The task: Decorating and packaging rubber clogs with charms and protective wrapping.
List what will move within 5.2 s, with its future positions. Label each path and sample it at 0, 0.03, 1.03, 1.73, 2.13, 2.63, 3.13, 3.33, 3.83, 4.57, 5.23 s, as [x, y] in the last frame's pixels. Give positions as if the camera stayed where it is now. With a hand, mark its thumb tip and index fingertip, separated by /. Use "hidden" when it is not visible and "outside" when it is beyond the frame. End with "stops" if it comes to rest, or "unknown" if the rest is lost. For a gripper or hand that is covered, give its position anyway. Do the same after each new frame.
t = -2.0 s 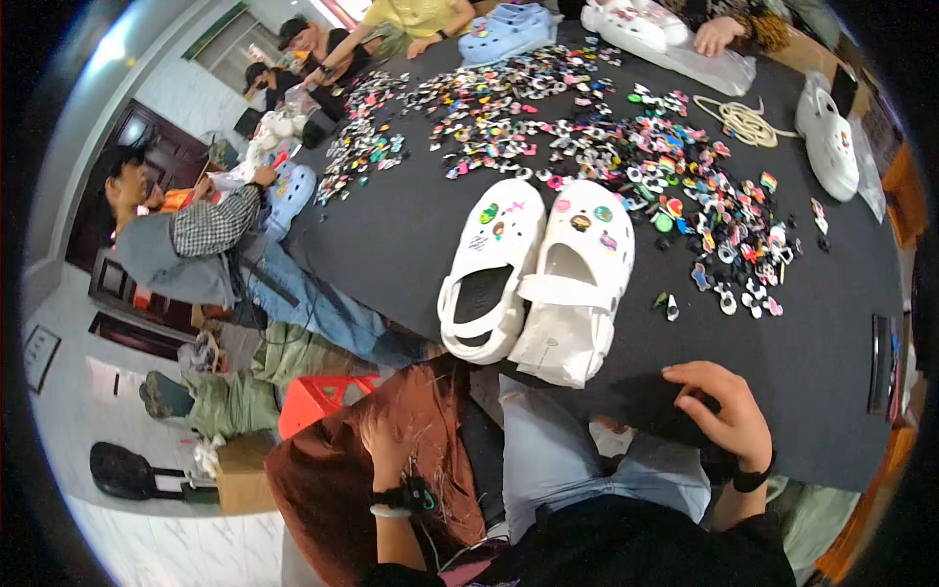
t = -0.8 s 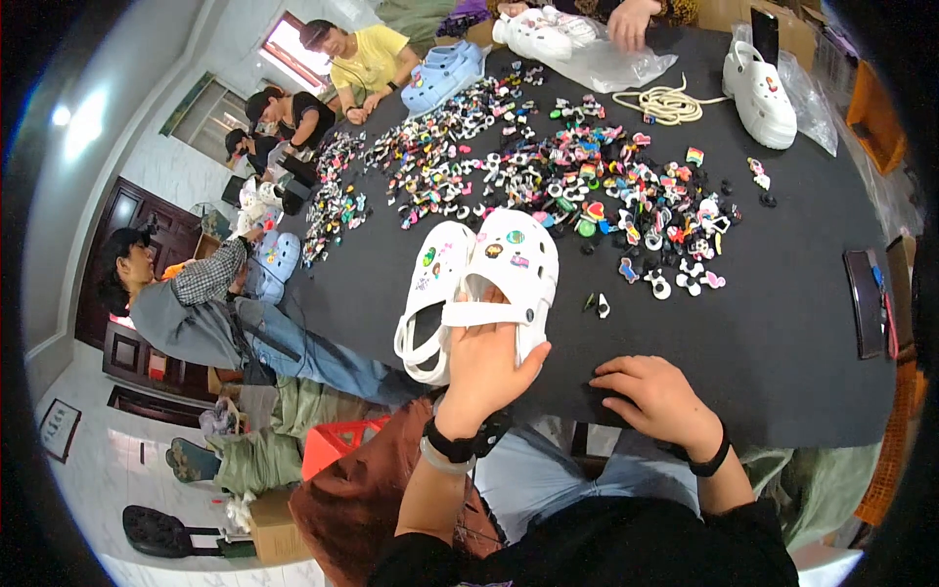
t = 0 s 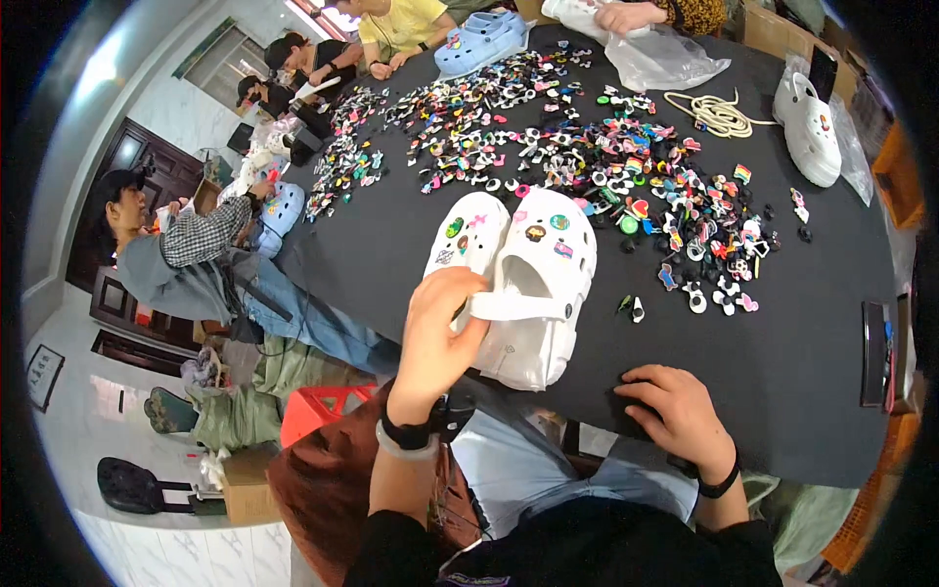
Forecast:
white clog with face and heart charms: [540, 282] [538, 285] [482, 383] [441, 315] [445, 319] [440, 315] [434, 314] [424, 315] stops
white clog with pink balloon dog charm: [464, 257] [462, 257] [442, 272] [491, 256] [494, 254] [494, 254] [496, 263] [487, 274] stops
left hand: [480, 314]/[480, 285] [478, 320]/[479, 292] [395, 380]/[366, 388] [390, 254]/[395, 247] [373, 287]/[387, 270] [497, 381]/[411, 330] [501, 380]/[401, 323] [488, 391]/[393, 323] [474, 394]/[388, 329] [468, 399]/[391, 348] [488, 379]/[396, 344]
right hand: [633, 411]/[627, 392] [633, 410]/[627, 391] [630, 411]/[626, 385] [634, 405]/[632, 365] [636, 406]/[631, 372] [605, 315]/[594, 253] [555, 301]/[561, 251] [546, 334]/[553, 271] [615, 315]/[604, 262] [641, 316]/[634, 297] [632, 309]/[621, 291]

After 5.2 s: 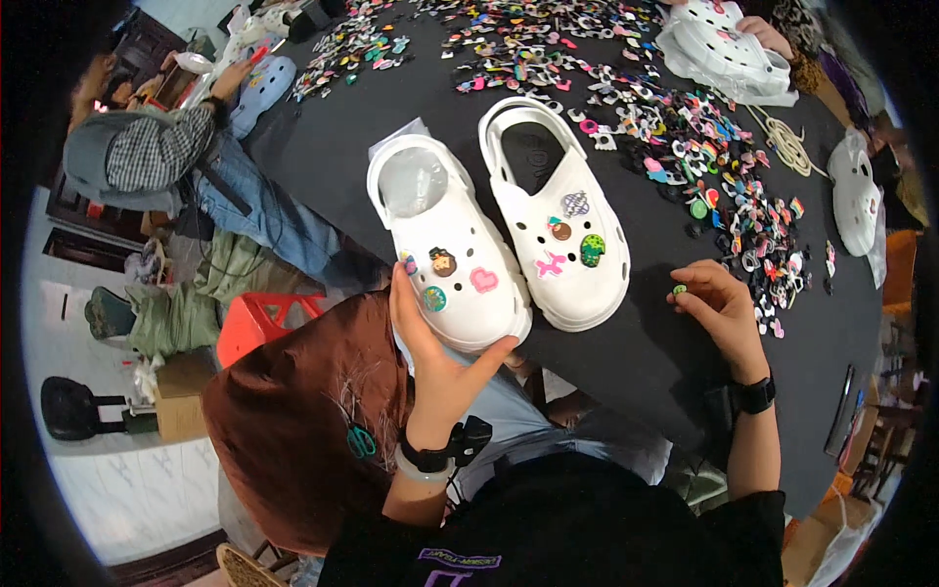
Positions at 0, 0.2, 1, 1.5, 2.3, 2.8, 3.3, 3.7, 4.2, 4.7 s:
white clog with face and heart charms: [448, 245] [449, 245] [447, 255] [454, 255] [452, 269] [453, 272] [447, 283] [443, 282] [431, 276] [430, 276]
green avocado charm: [679, 291] [685, 278] [489, 231] [477, 244] [482, 267] [475, 267] hidden hidden hidden hidden
left hand: [509, 338]/[400, 273] [515, 335]/[406, 272] [430, 225]/[419, 203] [466, 226]/[454, 231] [472, 242]/[472, 255] [470, 245]/[462, 260] [475, 273]/[464, 267] [465, 265]/[452, 270] [445, 274]/[445, 266] [441, 269]/[438, 254]
right hand: [682, 297]/[676, 275] [684, 292]/[678, 271] [494, 240]/[489, 223] [492, 252]/[484, 234] [495, 270]/[492, 259] [489, 271]/[492, 264] [475, 267]/[483, 236] [477, 277]/[466, 235] [495, 251]/[492, 200] [520, 223]/[518, 171]

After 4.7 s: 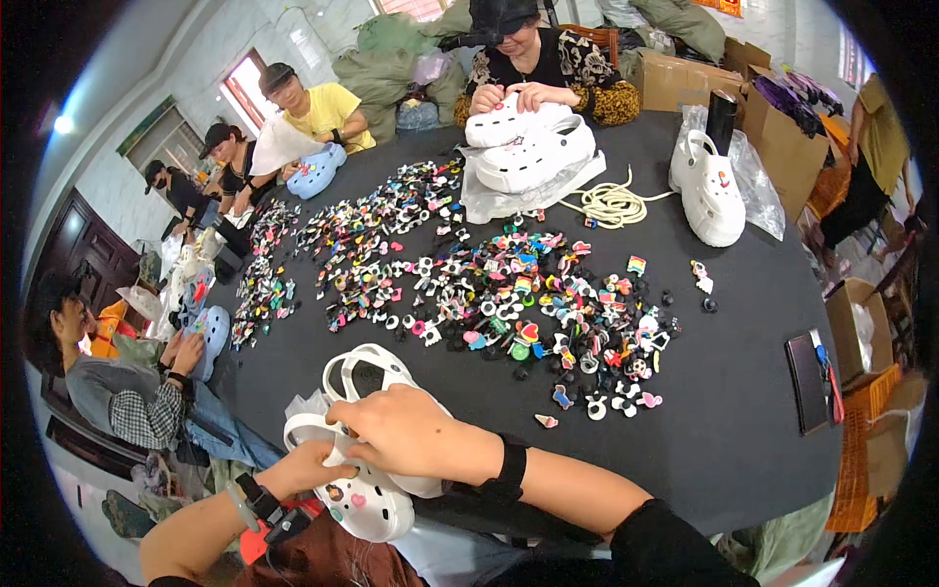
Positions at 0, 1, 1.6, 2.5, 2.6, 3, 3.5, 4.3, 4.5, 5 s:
white clog with face and heart charms: [349, 481] [334, 468] stops
green rectangular charm: hidden hidden hidden hidden hidden [498, 317] [473, 326] hidden hidden hidden
left hand: [354, 475]/[353, 463] [291, 443]/[310, 443] [394, 516]/[368, 496] [405, 497]/[383, 477] [405, 497]/[382, 476] [441, 511]/[414, 484] [450, 505]/[421, 470] [454, 507]/[418, 472] stops
right hand: [353, 450]/[340, 419] [392, 379]/[374, 341] [546, 252]/[534, 223] [508, 326]/[511, 305] [505, 321]/[512, 303] [503, 316]/[503, 304] [484, 332]/[470, 313] [508, 313]/[500, 290] [491, 337]/[484, 322] [483, 337]/[491, 325]

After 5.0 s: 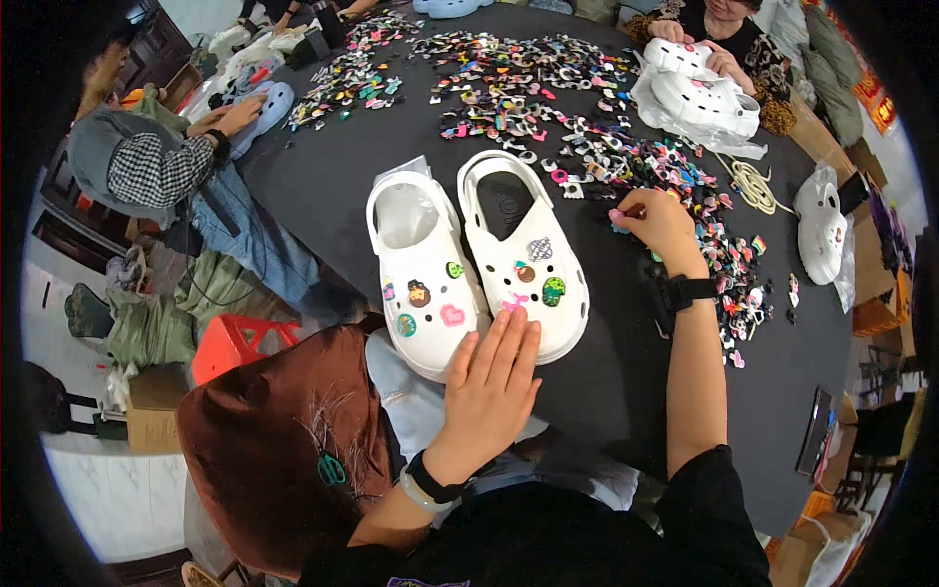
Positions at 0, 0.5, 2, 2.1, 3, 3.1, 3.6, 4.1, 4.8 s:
white clog with pink balloon dog charm: [524, 257] [524, 257] [539, 269] [539, 266] [543, 279] [545, 281] [542, 263] [553, 264] [566, 263]
pink heart charm: [616, 216] [637, 201] [531, 273] [532, 272] [522, 272] [520, 270] hidden hidden [522, 269]
left hand: [532, 385]/[530, 326] [513, 392]/[520, 344] [494, 277]/[502, 260] [501, 275]/[508, 260] [518, 252]/[529, 252] [506, 262]/[523, 257] [509, 281]/[504, 259] [516, 289]/[531, 262] [562, 201]/[550, 226]
right hand: [616, 219]/[625, 213] [636, 205]/[641, 200] [534, 283]/[531, 272] [539, 281]/[536, 269] [533, 274]/[533, 266] [531, 275]/[536, 255] [557, 287]/[557, 254] [555, 258]/[556, 197] [652, 201]/[655, 161]

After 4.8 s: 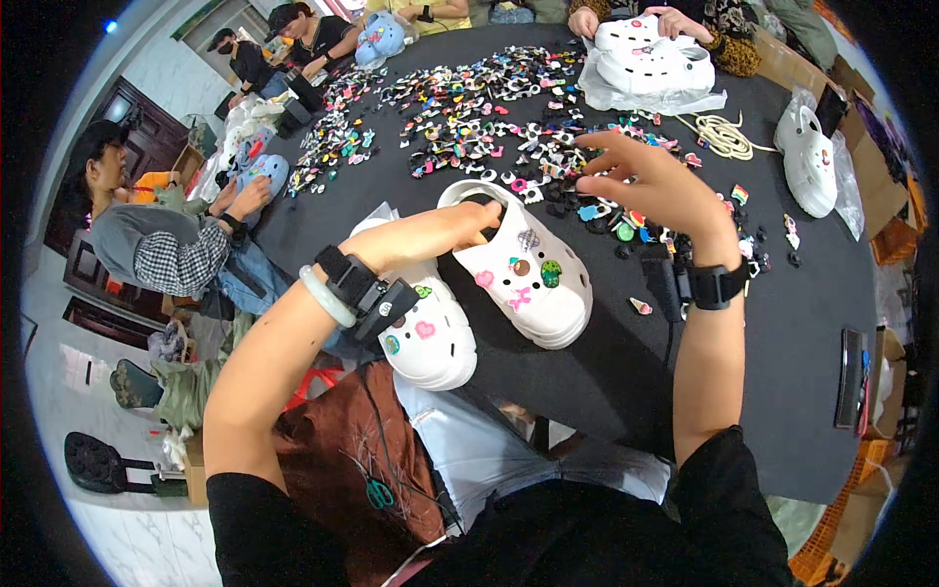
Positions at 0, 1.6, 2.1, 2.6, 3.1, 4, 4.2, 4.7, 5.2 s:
white clog with face and heart charms: [420, 311] [452, 300] [400, 306] [317, 253] [334, 234] [294, 221] [294, 221] [294, 221] hidden
white clog with pink balloon dog charm: [522, 264] [545, 262] [433, 213] [344, 240] [365, 224] [428, 220] [428, 220] [428, 220] hidden
green avocado charm: [423, 292] [468, 280] [377, 261] hidden hidden hidden hidden hidden hidden
left hand: [501, 211]/[509, 234] [464, 271]/[481, 251] [366, 244]/[389, 242] [277, 221]/[312, 209] [293, 205]/[325, 201] [556, 339]/[557, 299] [555, 329]/[554, 297] unknown
right hand: [582, 186]/[584, 146] [692, 145]/[642, 97] [686, 152]/[643, 101] [636, 176]/[590, 126] [654, 190]/[605, 123] [555, 564]/[573, 552] outside [676, 552]/[652, 538] [747, 533]/[743, 532]

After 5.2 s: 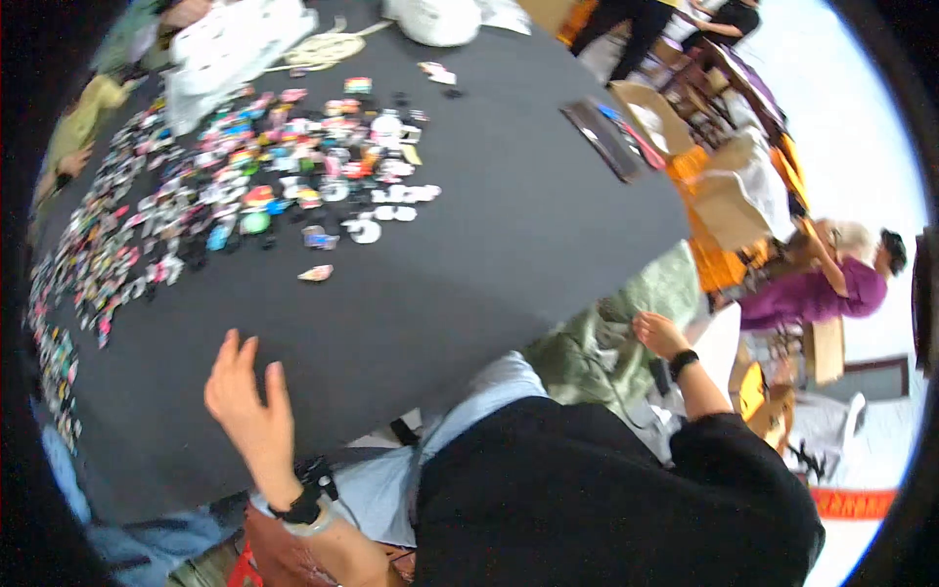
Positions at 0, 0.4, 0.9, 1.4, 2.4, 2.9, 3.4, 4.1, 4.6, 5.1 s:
pair of white clogs in a plastic bag: hidden hidden hidden [623, 345] [691, 183] [113, 190] [233, 412] [225, 385] [236, 402] [236, 401]
left hand: [276, 363]/[256, 335] [272, 360]/[255, 334] [270, 359]/[253, 334] [274, 364]/[257, 337] [296, 361]/[270, 335] [320, 405]/[292, 379] [258, 533]/[246, 493] [243, 519]/[229, 486] [267, 540]/[246, 527] [268, 528]/[229, 555]
right hand: [643, 320]/[639, 322] [617, 340]/[613, 339] [586, 352]/[600, 328] [634, 345]/[637, 332] [706, 227]/[698, 213] unknown

